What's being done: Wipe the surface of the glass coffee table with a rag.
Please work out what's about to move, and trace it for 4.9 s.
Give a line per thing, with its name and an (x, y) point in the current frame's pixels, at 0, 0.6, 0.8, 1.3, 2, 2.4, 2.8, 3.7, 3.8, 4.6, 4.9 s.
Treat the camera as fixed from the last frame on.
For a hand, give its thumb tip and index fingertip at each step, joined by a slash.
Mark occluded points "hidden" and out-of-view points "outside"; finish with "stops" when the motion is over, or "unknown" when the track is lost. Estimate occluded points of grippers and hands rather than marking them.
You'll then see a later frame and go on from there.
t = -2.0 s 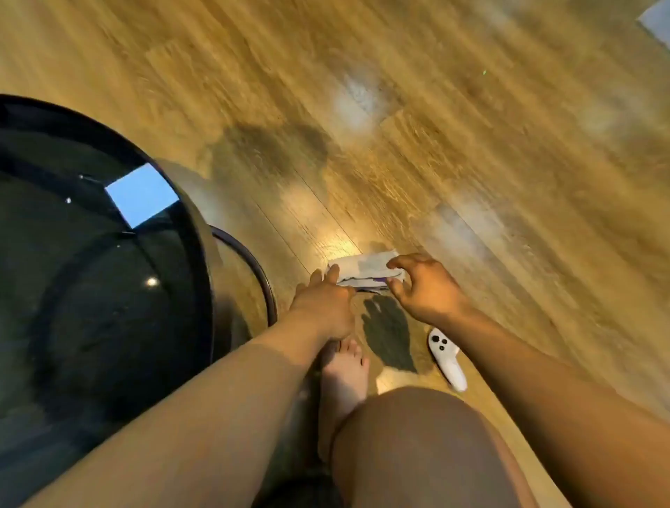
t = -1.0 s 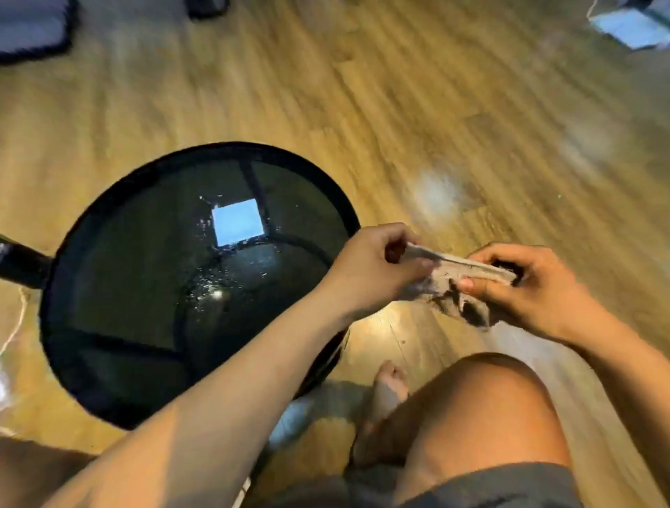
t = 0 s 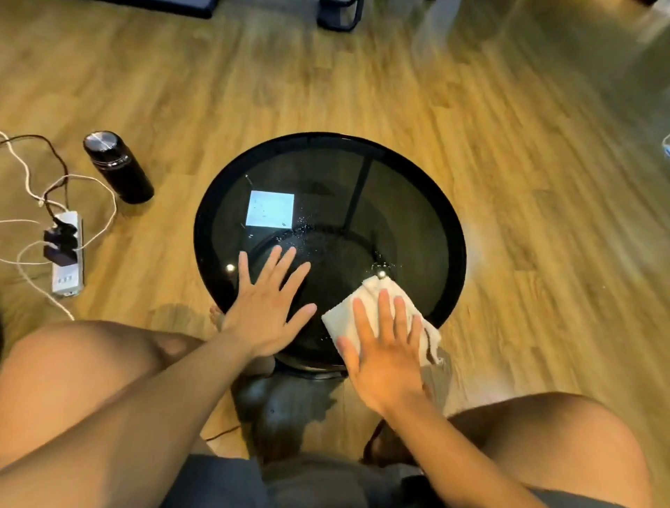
white cloth rag: (379, 319) (430, 230) (430, 222) (338, 325) (426, 208) (314, 317) (372, 255) (297, 327) (348, 282) (373, 302) (315, 316)
left hand: (314, 299)/(304, 263) (314, 306)/(302, 264) (313, 305)/(303, 264) (306, 289)/(297, 256) (289, 277)/(279, 243) (284, 271)/(275, 240) stops
right hand: (345, 336)/(362, 298) (431, 206)/(436, 197) (427, 204)/(433, 199) (307, 339)/(313, 316) (429, 190)/(439, 183) (293, 312)/(301, 295) (364, 244)/(368, 233) (301, 317)/(307, 299) (344, 277)/(349, 264) (364, 305)/(383, 292) (331, 309)/(337, 291)

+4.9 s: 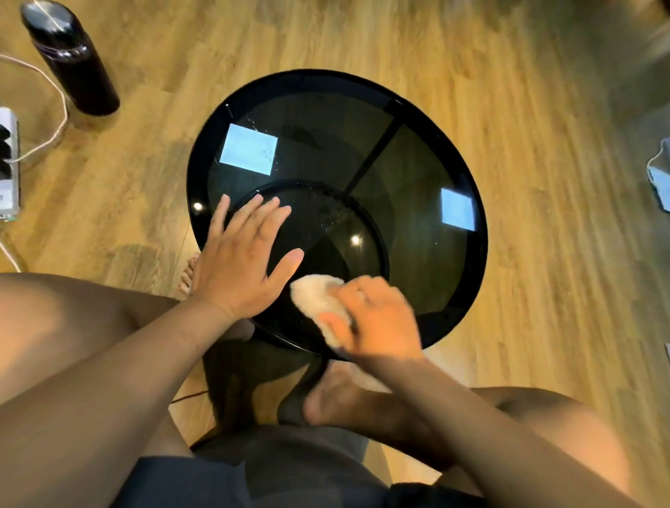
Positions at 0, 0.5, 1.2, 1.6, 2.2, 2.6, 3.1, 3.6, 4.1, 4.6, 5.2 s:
white cloth rag: (322, 305) (432, 204) (458, 193) (304, 263) (354, 326) (329, 289) (272, 220) (244, 141) (326, 240) (290, 114) (342, 171)
left hand: (297, 247)/(283, 211) (295, 246)/(282, 207) (292, 242)/(277, 202) (290, 243)/(280, 204) (346, 285)/(338, 276) (288, 245)/(292, 219) (191, 197)/(181, 185) (214, 187)/(188, 161) (271, 213)/(249, 164) (275, 212)/(251, 165) (284, 221)/(261, 173)
right hand: (343, 300)/(350, 279) (427, 202)/(437, 206) (453, 175)/(465, 170) (281, 267)/(284, 261) (357, 276)/(331, 278) (356, 259)/(349, 225) (249, 244)/(247, 205) (230, 172)/(227, 143) (304, 261)/(300, 228) (284, 139)/(284, 116) (330, 167)/(330, 149)

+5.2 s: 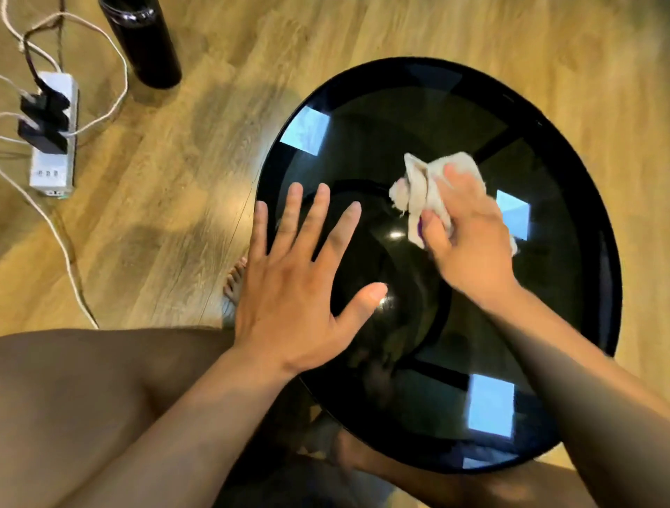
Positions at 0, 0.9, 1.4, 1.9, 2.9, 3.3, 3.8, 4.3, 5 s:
white cloth rag: (445, 201) (479, 305) (495, 107) (489, 400) (583, 291) (351, 397) (578, 306) (431, 309) (332, 317)
left hand: (377, 280)/(351, 204) (378, 280)/(351, 210) (372, 273)/(344, 204) (380, 290)/(359, 220) (376, 280)/(353, 210) (374, 278)/(357, 209) (369, 268)/(351, 206) (358, 269)/(352, 209) (354, 263)/(341, 193)
right hand: (432, 196)/(433, 169) (465, 314)/(461, 276) (490, 132)/(495, 110) (469, 436)/(477, 378) (573, 309)/(582, 287) (325, 445)/(329, 383) (560, 328)/(563, 316) (436, 322)/(440, 297) (304, 338)/(318, 303)

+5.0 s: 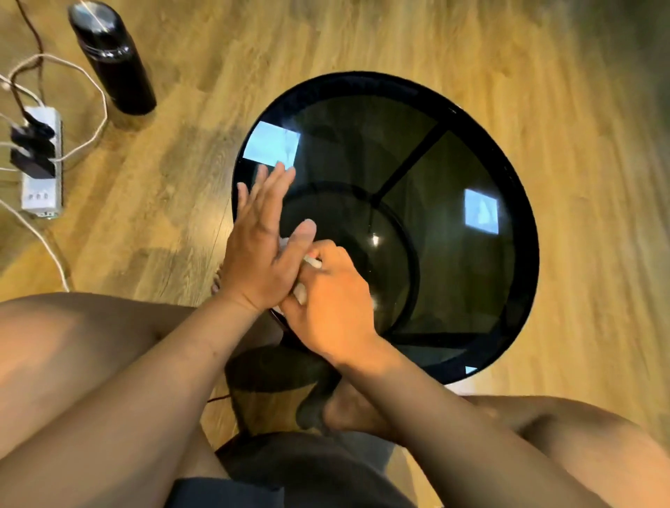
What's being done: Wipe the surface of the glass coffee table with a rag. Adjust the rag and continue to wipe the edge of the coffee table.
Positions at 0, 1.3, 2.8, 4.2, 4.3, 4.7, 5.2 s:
white cloth rag: (301, 272) (279, 111) (390, 325) (448, 102) (479, 140) (396, 323) (453, 320)
left hand: (310, 221)/(297, 173) (311, 218)/(284, 171) (332, 237)/(310, 189) (328, 241)/(310, 194) (328, 237)/(309, 192) (328, 237)/(310, 195) (469, 332)/(442, 313)
right hand: (280, 289)/(289, 263) (282, 96)/(289, 96) (381, 303)/(389, 289) (448, 110)/(459, 104) (476, 142)/(485, 145) (382, 342)/(404, 351) (508, 298)/(457, 253)

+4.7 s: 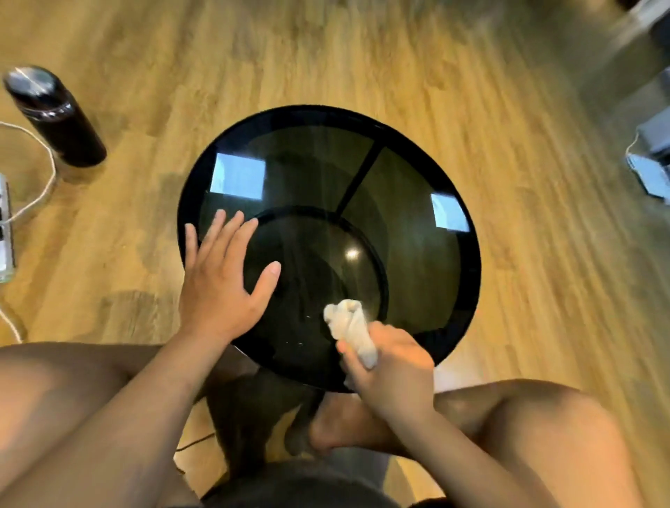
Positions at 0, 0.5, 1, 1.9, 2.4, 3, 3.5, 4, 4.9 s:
white cloth rag: (352, 332) (379, 320) (494, 428) (424, 391) (416, 316) (208, 141) (176, 207) (183, 151) (173, 173)
left hand: (274, 261)/(255, 225) (386, 328)/(371, 315) (514, 477)/(470, 392) (407, 372)/(388, 324) (300, 262)/(291, 216) (272, 235)/(248, 203) (284, 249)/(261, 216) (238, 199)/(210, 193) (244, 196)/(224, 205)
right hand: (340, 352)/(364, 357) (420, 293)/(378, 260) (557, 416)/(466, 354) (482, 435)/(413, 353) (420, 295)/(410, 277) (208, 163)/(210, 162) (176, 215)/(194, 209) (166, 164)/(195, 184) (149, 168)/(185, 189)

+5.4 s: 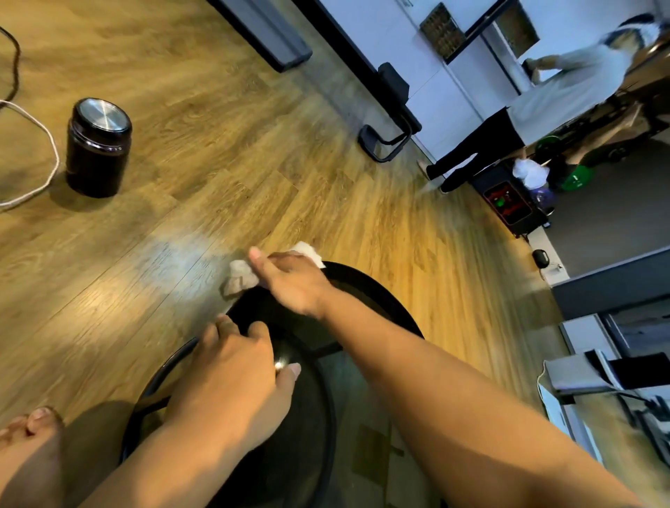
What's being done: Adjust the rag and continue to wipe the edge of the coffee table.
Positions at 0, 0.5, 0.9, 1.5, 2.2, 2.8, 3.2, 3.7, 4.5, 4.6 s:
white cloth rag: (267, 267) (278, 274) (233, 296) (299, 266) (303, 268) (281, 273) (332, 266) (358, 283) (367, 277) (410, 317)
left hand: (295, 357)/(257, 328) (284, 370)/(251, 353) (295, 387)/(247, 354) (312, 382)/(249, 362) (313, 382)/(264, 351) (312, 385)/(269, 343) (330, 457)/(300, 367) (351, 364)/(372, 284) (348, 356)/(360, 293) (351, 355)/(374, 284)
right hand: (244, 251)/(247, 292) (286, 258)/(285, 258) (201, 310)/(217, 323) (277, 254)/(292, 278) (286, 248)/(311, 280) (272, 261)/(291, 281) (322, 248)/(336, 272) (367, 282)/(369, 290) (375, 269)/(373, 290) (413, 307)/(410, 331)

